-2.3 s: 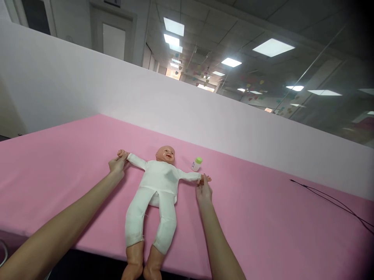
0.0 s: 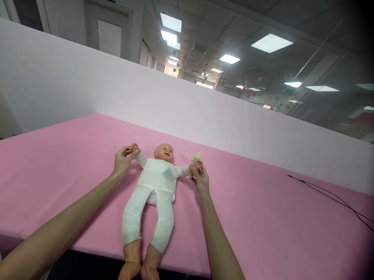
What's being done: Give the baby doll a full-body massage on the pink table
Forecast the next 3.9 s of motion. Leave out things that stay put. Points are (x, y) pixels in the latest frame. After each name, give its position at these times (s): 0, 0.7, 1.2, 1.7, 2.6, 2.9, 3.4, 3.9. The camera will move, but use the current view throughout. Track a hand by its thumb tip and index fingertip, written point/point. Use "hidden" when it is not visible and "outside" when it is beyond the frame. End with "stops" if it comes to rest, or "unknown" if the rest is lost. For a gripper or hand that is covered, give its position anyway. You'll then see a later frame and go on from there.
left hand: (138, 152)/(136, 152) (132, 150)/(132, 154) (151, 174)/(155, 170) (129, 151)/(126, 154) (135, 152)/(133, 153) (147, 160)/(147, 158) (149, 166)/(152, 161) (125, 154)/(121, 158)
right hand: (192, 169)/(193, 167) (202, 168)/(200, 173) (171, 184)/(171, 177) (200, 168)/(198, 173) (197, 167)/(195, 169) (191, 169)/(191, 166) (180, 174)/(181, 170) (199, 174)/(201, 179)

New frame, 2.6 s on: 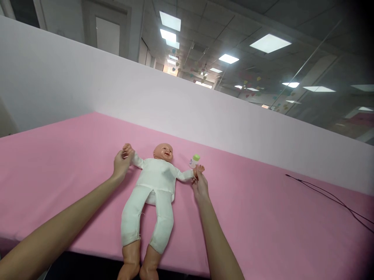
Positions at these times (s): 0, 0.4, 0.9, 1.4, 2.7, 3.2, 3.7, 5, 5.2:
left hand: (134, 152)/(132, 153) (146, 160)/(146, 157) (149, 165)/(151, 160) (124, 153)/(119, 158) unknown
right hand: (196, 167)/(194, 169) (190, 169)/(191, 166) (179, 174)/(180, 169) (198, 174)/(200, 178) unknown

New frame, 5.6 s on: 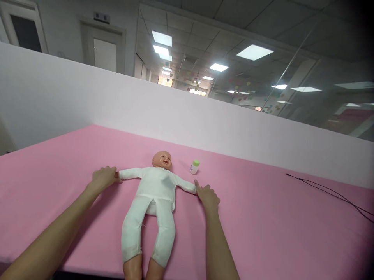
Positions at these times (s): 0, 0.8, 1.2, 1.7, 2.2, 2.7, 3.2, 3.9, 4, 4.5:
left hand: (119, 179)/(113, 178) (148, 155)/(145, 159) (148, 159)/(143, 163) (130, 196)/(139, 191) (148, 157)/(144, 163) (134, 190)/(141, 184) (146, 156)/(144, 161) (134, 189)/(141, 185) (130, 193)/(138, 190) (149, 158)/(143, 164)
right hand: (196, 181)/(204, 190) (185, 167)/(182, 172) (179, 167)/(179, 172) (180, 207)/(178, 201) (177, 167)/(176, 170) (182, 198)/(178, 192) (182, 165)/(181, 166) (182, 203)/(178, 196) (181, 199)/(178, 194) (176, 169)/(177, 170)

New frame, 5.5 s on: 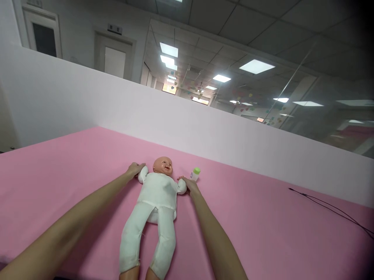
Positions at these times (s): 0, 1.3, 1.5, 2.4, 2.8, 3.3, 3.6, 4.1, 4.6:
left hand: (152, 162)/(145, 169) (121, 170)/(115, 178) (132, 167)/(133, 160) unknown
right hand: (179, 176)/(179, 177) (197, 190)/(200, 192) (200, 183)/(203, 181) (198, 176)/(195, 166) (167, 163)/(170, 151) (141, 201)/(151, 172) (185, 182)/(181, 178) (165, 198)/(160, 191) (160, 195)/(165, 180)

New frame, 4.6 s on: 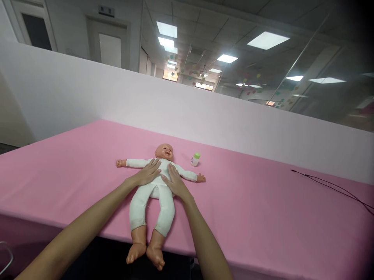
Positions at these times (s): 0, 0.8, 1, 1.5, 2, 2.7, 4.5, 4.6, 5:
left hand: (161, 171)/(162, 163) (164, 176)/(167, 163) (162, 169)/(159, 161) (166, 182)/(173, 168) (159, 167)/(154, 161) (163, 171)/(165, 162) unknown
right hand: (162, 176)/(166, 164) (157, 176)/(159, 163) (162, 173)/(167, 164) (159, 178)/(156, 176) (166, 173)/(165, 173) (163, 172)/(168, 164) (201, 167)/(201, 172) (201, 165)/(200, 168) (175, 167)/(176, 176)

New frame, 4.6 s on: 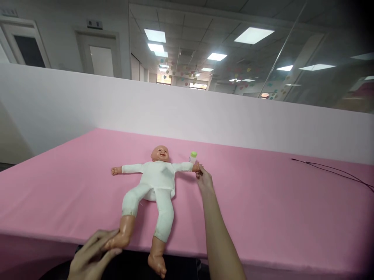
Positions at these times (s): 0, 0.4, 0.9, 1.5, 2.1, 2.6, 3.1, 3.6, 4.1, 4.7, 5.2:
right hand: (197, 163)/(197, 166) (170, 168)/(173, 177) (200, 165)/(199, 171) (168, 168)/(167, 169) (200, 165)/(200, 171) (170, 168)/(172, 176) (200, 166)/(199, 172) (169, 167)/(172, 175) (199, 165)/(198, 173) (169, 168)/(170, 174) (199, 165)/(200, 171)

